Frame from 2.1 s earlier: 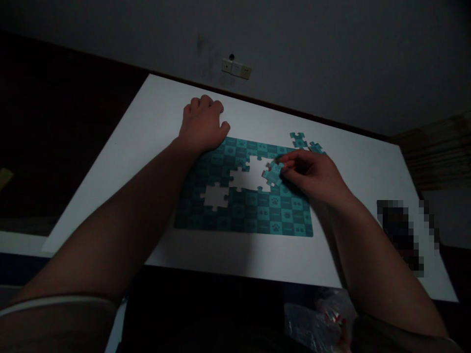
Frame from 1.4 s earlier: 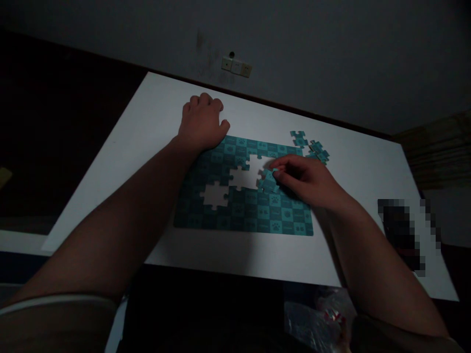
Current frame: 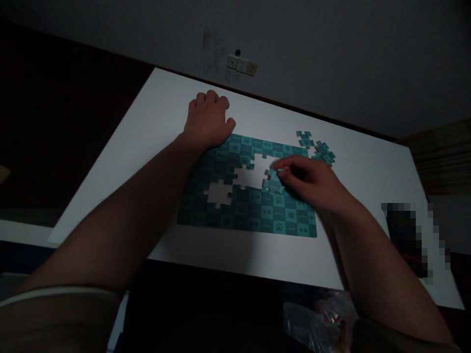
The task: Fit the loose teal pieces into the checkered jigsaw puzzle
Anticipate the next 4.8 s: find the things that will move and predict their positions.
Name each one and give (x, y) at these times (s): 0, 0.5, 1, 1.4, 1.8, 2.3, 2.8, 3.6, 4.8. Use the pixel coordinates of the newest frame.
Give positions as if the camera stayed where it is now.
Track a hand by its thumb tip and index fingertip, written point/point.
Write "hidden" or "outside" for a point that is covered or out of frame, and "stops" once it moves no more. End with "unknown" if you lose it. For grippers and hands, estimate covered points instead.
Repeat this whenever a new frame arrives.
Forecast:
left hand: (235, 123)/(233, 106) (236, 126)/(236, 106) (236, 125)/(235, 105) (237, 126)/(236, 105) (237, 126)/(237, 105) (246, 128)/(238, 103) (243, 132)/(239, 105) (245, 128)/(241, 102) (245, 134)/(242, 100)

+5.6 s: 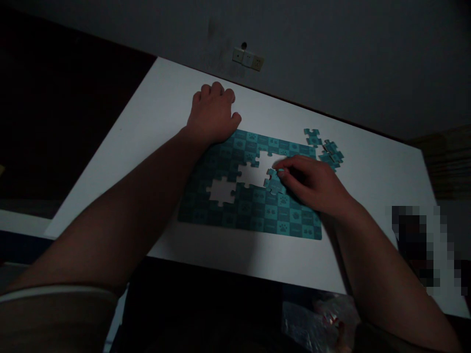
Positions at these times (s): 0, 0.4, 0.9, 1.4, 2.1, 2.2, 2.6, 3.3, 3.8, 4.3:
left hand: (251, 134)/(250, 95) (248, 139)/(251, 102) (249, 142)/(247, 115) (252, 135)/(248, 109) (248, 131)/(252, 101) (247, 124)/(252, 98) (247, 129)/(256, 99) (246, 129)/(254, 97) (248, 127)/(254, 97) (243, 138)/(257, 96)

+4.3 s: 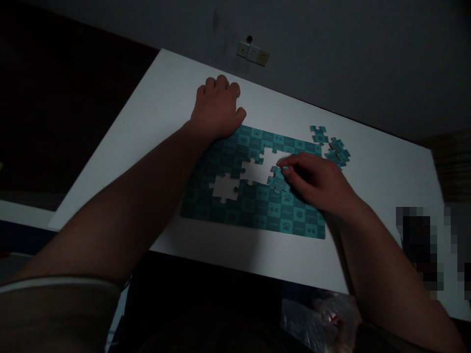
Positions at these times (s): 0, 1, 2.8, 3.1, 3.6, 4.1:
teal jigsaw piece: (279, 178) (279, 179) (304, 160) (301, 161) (282, 170) (283, 172)
left hand: (247, 134)/(262, 90) (241, 144)/(268, 105) (247, 139)/(269, 93) (250, 133)/(267, 92) (250, 135)/(267, 92) (247, 138)/(266, 95)
right hand: (283, 169)/(274, 169) (281, 170)/(275, 170) (294, 150)/(294, 150) (308, 147)/(305, 150) (289, 164)/(292, 156) (280, 180)/(276, 164)

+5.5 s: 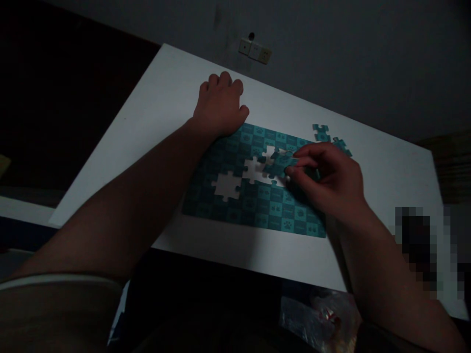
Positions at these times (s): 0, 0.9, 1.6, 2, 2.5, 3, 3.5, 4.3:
teal jigsaw piece: (277, 165) (244, 171) (244, 170) (244, 168) (264, 178) (302, 166) (314, 163) (314, 163)
left hand: (249, 135)/(269, 92) (250, 118)/(261, 92) (250, 114)/(257, 97) (252, 114)/(261, 93) (254, 120)/(263, 90) (251, 117)/(258, 93) (260, 133)/(256, 101) (259, 130)/(257, 95)
right hand: (284, 171)/(290, 159) (264, 174)/(256, 169) (261, 178)/(255, 168) (258, 184)/(246, 170) (272, 178)/(270, 173) (310, 164)/(296, 157) (348, 148)/(347, 137) unknown

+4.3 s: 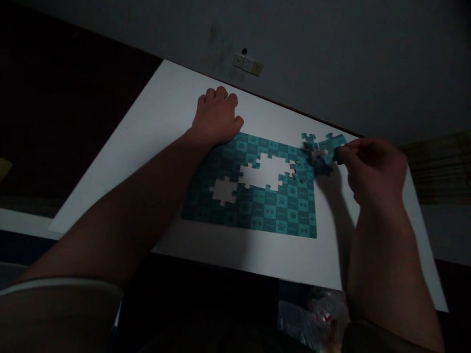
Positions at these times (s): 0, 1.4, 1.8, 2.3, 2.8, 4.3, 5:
left hand: (252, 139)/(250, 106) (246, 129)/(253, 102) (247, 125)/(252, 104) (249, 132)/(257, 103) (252, 137)/(258, 108) stops

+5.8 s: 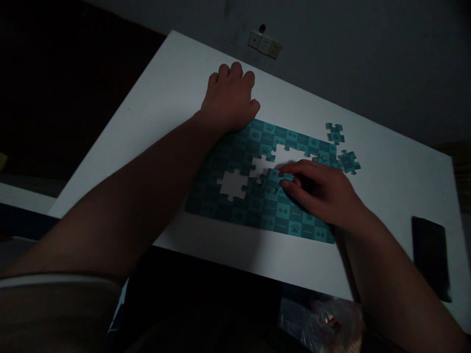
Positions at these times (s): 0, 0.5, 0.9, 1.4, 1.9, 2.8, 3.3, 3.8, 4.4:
left hand: (253, 106)/(258, 89) (267, 112)/(273, 87) (268, 109)/(275, 86) (260, 105)/(265, 88) (260, 107)/(264, 90) (251, 102)/(254, 88) (251, 103)/(257, 92) (261, 105)/(259, 90) (250, 103)/(253, 88)

